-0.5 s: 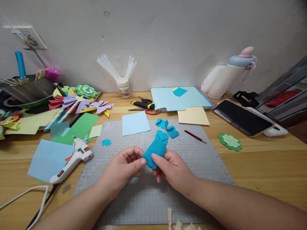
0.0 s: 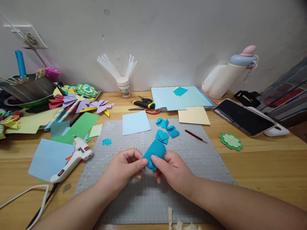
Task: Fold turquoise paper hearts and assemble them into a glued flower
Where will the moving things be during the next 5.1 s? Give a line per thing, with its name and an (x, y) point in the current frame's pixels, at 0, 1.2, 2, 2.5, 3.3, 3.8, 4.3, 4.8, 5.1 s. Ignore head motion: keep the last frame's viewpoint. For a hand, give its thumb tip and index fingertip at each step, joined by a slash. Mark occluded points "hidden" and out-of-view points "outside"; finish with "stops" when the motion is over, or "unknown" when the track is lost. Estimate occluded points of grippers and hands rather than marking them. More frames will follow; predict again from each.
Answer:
turquoise folded paper heart: (154, 154) (140, 148) (141, 152) (151, 144) (152, 147) (154, 147) (152, 151) stops
left hand: (151, 160)/(142, 166) (149, 158)/(145, 162) (149, 162)/(146, 166) (148, 157)/(147, 160) (145, 158)/(137, 164) (145, 156)/(139, 163) (148, 158)/(143, 166) (148, 157)/(141, 168) (148, 159)/(140, 168)
right hand: (151, 155)/(154, 169) (149, 160)/(154, 166) (148, 162)/(151, 168) (147, 157)/(150, 165) (147, 162)/(150, 169) (147, 161)/(151, 169) (149, 154)/(150, 168) (148, 156)/(150, 171) (148, 157)/(150, 169)

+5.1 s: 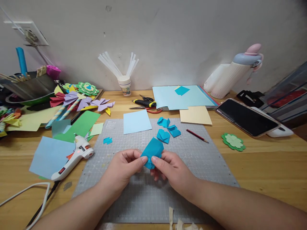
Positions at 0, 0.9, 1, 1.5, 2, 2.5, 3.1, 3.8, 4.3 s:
turquoise folded paper heart: (152, 152) (153, 156) (153, 156) (154, 157) (155, 156) (157, 154) (157, 152) (156, 155) (146, 155)
left hand: (150, 158)/(141, 167) (153, 161)/(144, 169) (153, 161)/(143, 169) (151, 161)/(142, 169) (150, 159)/(144, 165) (151, 161)/(146, 168) (147, 156)/(145, 170) (155, 164)/(155, 172) (151, 162)/(147, 165)
right hand: (150, 156)/(152, 168) (152, 164)/(154, 171) (152, 164)/(154, 172) (150, 164)/(153, 170) (150, 165)/(153, 170) (153, 160)/(157, 168) (152, 156)/(154, 165) (148, 162)/(154, 168) (152, 158)/(154, 160)

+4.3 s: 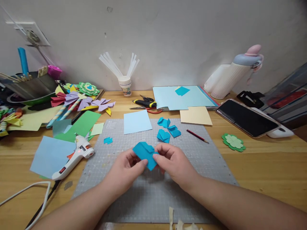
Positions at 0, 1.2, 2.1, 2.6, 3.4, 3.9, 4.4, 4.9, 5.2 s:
turquoise folded paper heart: (146, 155) (152, 164) (154, 165) (151, 157) (146, 156) (145, 157) (147, 162) stops
left hand: (151, 162)/(147, 165) (143, 158)/(144, 164) (151, 160)/(147, 162) (148, 153)/(143, 157) (147, 152)/(145, 158) (151, 156)/(145, 161) (152, 161)/(147, 166) stops
right hand: (152, 158)/(154, 160) (152, 164)/(155, 169) (153, 160)/(156, 167) (150, 157)/(155, 163) (150, 160)/(155, 166) (151, 155)/(154, 158) (152, 158)/(156, 158) stops

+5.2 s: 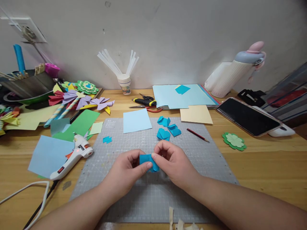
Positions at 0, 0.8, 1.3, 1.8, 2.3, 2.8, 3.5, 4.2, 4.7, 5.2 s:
turquoise folded paper heart: (149, 162) (144, 157) (145, 160) (147, 162) (142, 156) (144, 159) (144, 157) (149, 163) (145, 154) (147, 159)
left hand: (152, 163)/(147, 167) (149, 157)/(142, 162) (152, 159)/(144, 164) (153, 162)/(147, 166) (147, 155)/(140, 161) (149, 156)/(140, 162) (147, 154)/(140, 159) (150, 159)/(143, 168) (136, 156)/(146, 157) (145, 150)/(142, 153)
right hand: (152, 155)/(157, 157) (151, 163)/(159, 166) (152, 163)/(160, 169) (152, 157)/(160, 166) (150, 161)/(156, 164) (150, 160)/(156, 163) (149, 157)/(155, 162) (152, 158)/(160, 165) (151, 153)/(152, 165) (152, 162)/(156, 166)

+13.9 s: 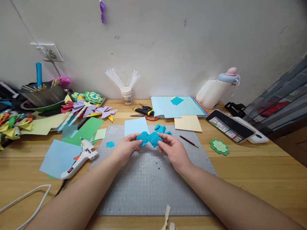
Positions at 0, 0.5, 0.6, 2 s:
turquoise folded paper heart: (154, 139) (154, 140) (155, 140) (154, 145)
turquoise folded paper heart: (143, 138) (144, 140) (144, 140) (146, 145)
left hand: (144, 140)/(145, 138) (145, 142)/(145, 138) (145, 142)/(145, 138) (149, 142)/(147, 144)
right hand: (158, 141)/(156, 135) (156, 142)/(156, 137) (156, 142)/(156, 137) (155, 142)/(158, 144)

